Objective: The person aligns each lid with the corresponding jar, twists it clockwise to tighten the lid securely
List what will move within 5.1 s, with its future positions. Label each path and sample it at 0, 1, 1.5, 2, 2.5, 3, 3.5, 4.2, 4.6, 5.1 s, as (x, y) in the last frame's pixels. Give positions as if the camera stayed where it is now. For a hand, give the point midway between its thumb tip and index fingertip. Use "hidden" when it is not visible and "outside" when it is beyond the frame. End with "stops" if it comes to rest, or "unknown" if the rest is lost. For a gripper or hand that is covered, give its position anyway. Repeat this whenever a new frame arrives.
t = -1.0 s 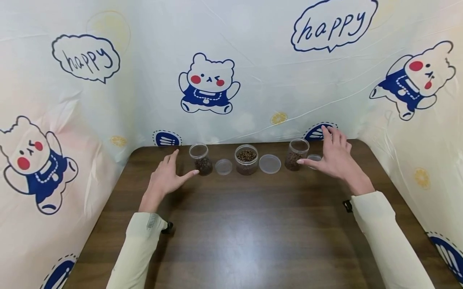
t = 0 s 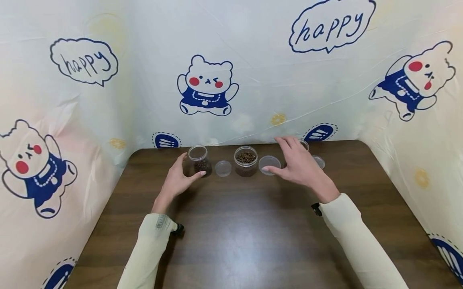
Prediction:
clear plastic jar of dark beans: (200, 161) (200, 161) (199, 161) (200, 161) (199, 161) (200, 160) (199, 161) (196, 163) (204, 165) (217, 172)
small clear round lid: (223, 169) (223, 169) (223, 169) (220, 168) (217, 169) (217, 168) (216, 170) (217, 177) (225, 183) (244, 187)
left hand: (187, 162) (193, 159) (194, 160) (195, 159) (196, 160) (196, 160) (195, 161) (193, 163) (201, 165) (215, 172)
right hand: (264, 154) (227, 163) (215, 171) (210, 171) (208, 169) (212, 169) (209, 170) (211, 180) (219, 186) (237, 187)

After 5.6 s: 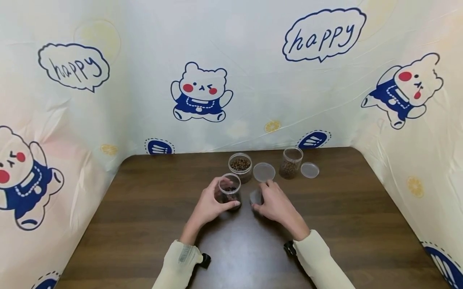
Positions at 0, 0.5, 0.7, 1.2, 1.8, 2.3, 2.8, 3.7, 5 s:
clear plastic jar of dark beans: (230, 191) (241, 198) (243, 199) stops
small clear round lid: (257, 198) (267, 203) (268, 204) (269, 204) (270, 204) (272, 202) (273, 201) (270, 192) (244, 192)
left hand: (228, 192) (239, 200) stops
right hand: (248, 196) (259, 204) (260, 203) (262, 204) (265, 204) (266, 201) (265, 201) (259, 192) (234, 192)

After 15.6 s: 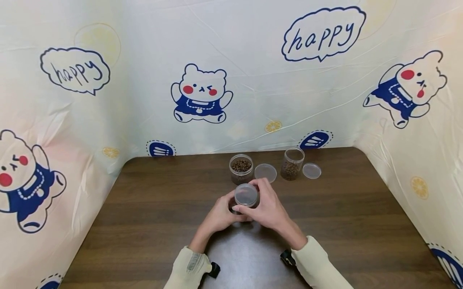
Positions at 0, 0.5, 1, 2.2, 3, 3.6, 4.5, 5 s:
clear plastic jar of dark beans: (246, 203) (245, 202) (245, 202) (212, 183) (196, 170) stops
small clear round lid: (246, 194) (245, 194) (245, 195) (210, 175) (194, 162) stops
left hand: (243, 204) (238, 204) (239, 207) (206, 188) (188, 174) (186, 172) stops
right hand: (235, 198) (237, 202) (239, 203) (206, 181) (191, 167) stops

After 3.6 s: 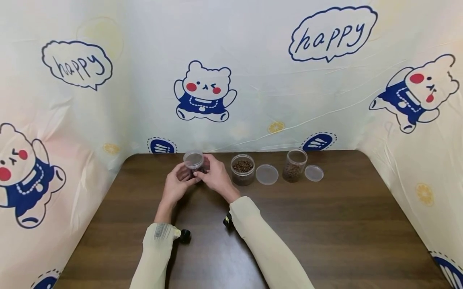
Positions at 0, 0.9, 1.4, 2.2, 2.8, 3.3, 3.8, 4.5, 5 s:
left hand: (187, 171) (186, 172) (185, 171) (180, 162) (197, 156) (215, 160) (226, 162) (232, 167) (235, 167)
right hand: (191, 164) (190, 165) (192, 166) (199, 160) (222, 162) (247, 160) (251, 170) stops

